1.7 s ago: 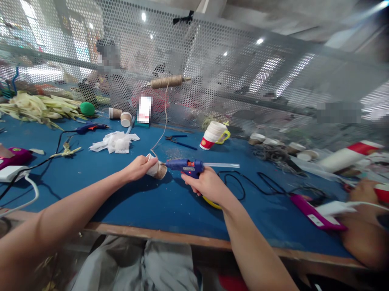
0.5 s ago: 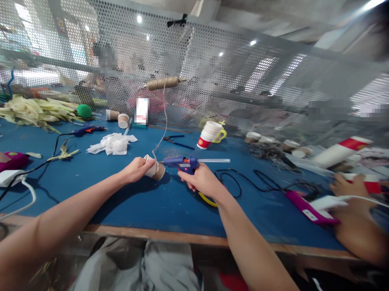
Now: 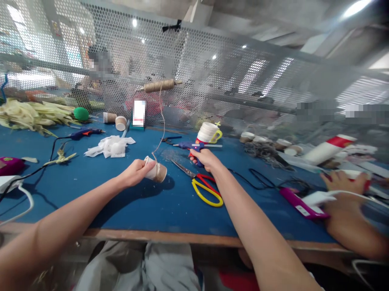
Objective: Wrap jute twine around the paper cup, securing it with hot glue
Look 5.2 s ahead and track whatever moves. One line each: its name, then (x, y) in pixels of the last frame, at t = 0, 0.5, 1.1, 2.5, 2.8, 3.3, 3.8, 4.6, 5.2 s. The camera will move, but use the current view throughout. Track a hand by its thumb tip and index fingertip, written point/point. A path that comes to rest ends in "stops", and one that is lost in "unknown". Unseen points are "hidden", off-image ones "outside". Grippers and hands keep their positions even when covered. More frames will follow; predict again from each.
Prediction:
blue hot glue gun: (193, 148) (189, 157) (189, 157) (189, 157) (189, 157) (189, 157) (189, 157) (186, 155) (191, 145)
jute twine strand: (163, 136) (163, 136) (169, 143) (163, 147) (163, 147) (156, 140) stops
right hand: (188, 151)/(191, 156) (171, 152)/(174, 159) (166, 156)/(167, 158) (161, 160)/(164, 165) (160, 161)/(163, 166) (170, 160)/(163, 166) (162, 175)/(161, 160) (187, 156)/(191, 160) (188, 156)/(189, 156)

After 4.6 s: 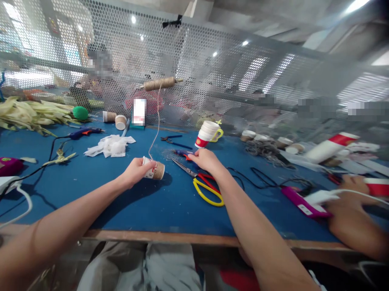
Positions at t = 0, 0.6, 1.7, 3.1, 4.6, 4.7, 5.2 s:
blue hot glue gun: (188, 154) (192, 144) (178, 165) (177, 168) (178, 163) stops
right hand: (188, 155)/(192, 159) (190, 156)/(191, 155) (175, 173)/(183, 184) (175, 176)/(184, 186) (174, 171)/(184, 182) (174, 171)/(183, 182) (174, 171)/(181, 179)

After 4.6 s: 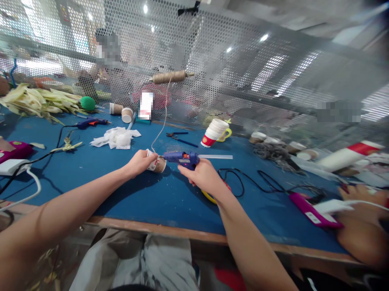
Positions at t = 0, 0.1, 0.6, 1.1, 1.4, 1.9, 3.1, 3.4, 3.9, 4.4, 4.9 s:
right hand: (179, 167)/(188, 178) (179, 166)/(188, 178) (179, 166)/(185, 175) (179, 167)/(186, 175) (180, 168)/(186, 177) (180, 169)/(186, 178) (181, 171)/(186, 179) (180, 173)/(186, 182) (181, 170)/(186, 178) (180, 166)/(185, 173) (179, 165)/(184, 172)

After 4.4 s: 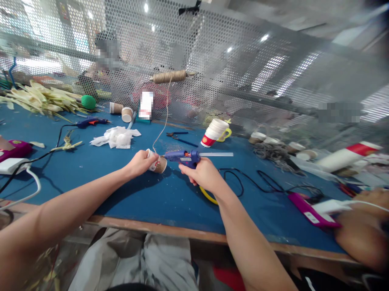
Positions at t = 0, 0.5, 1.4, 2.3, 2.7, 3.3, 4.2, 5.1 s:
twine-wrapped paper cup: (157, 162) (156, 162) (160, 163) (163, 167) (165, 169) (166, 167) (166, 165) (160, 160)
blue hot glue gun: (185, 157) (183, 155) (191, 148) hidden hidden hidden (196, 151) (196, 151)
jute twine strand: (163, 131) (163, 131) (163, 131) (179, 137) (177, 139) (175, 138) (172, 137) (163, 130)
left hand: (159, 155)/(156, 164) (158, 155)/(155, 164) (161, 155)/(159, 164) (167, 157)/(164, 165) (168, 161)/(166, 169) (169, 162)/(166, 168) (165, 165)/(158, 174) (164, 161)/(164, 158)
right hand: (180, 166)/(184, 173) (179, 165)/(183, 172) (188, 149)/(193, 155) (171, 149)/(171, 149) (169, 150)/(170, 151) (167, 151)/(168, 153) (166, 150)/(165, 154) (166, 167)/(167, 153)

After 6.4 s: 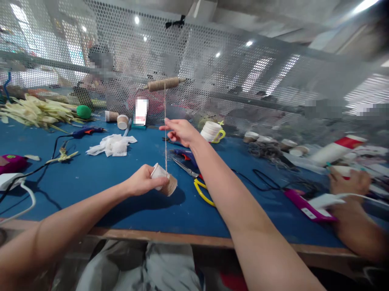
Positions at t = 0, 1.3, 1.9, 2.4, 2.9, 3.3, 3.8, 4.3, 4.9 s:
twine-wrapped paper cup: (164, 180) (160, 173) (159, 172) (157, 170) stops
blue hot glue gun: (182, 154) (188, 155) (194, 150) (194, 158) (193, 163) (190, 165) (188, 167) (188, 168) (192, 165)
jute twine strand: (166, 133) (154, 136) stops
left hand: (172, 181)/(163, 187) (165, 172)/(162, 177) (164, 169)/(159, 175) (163, 167)/(159, 172) (160, 166)/(159, 173) (158, 163)/(161, 169) (158, 163)/(161, 168) (158, 163)/(160, 169) (158, 165)/(153, 175)
right hand: (164, 120)/(164, 128) (188, 158)/(190, 157) (185, 157)/(183, 161) (186, 165)/(190, 171) (186, 172)/(193, 180) (184, 174)/(194, 183) (183, 176)/(194, 183) (184, 177)/(190, 182) (187, 173)/(194, 180)

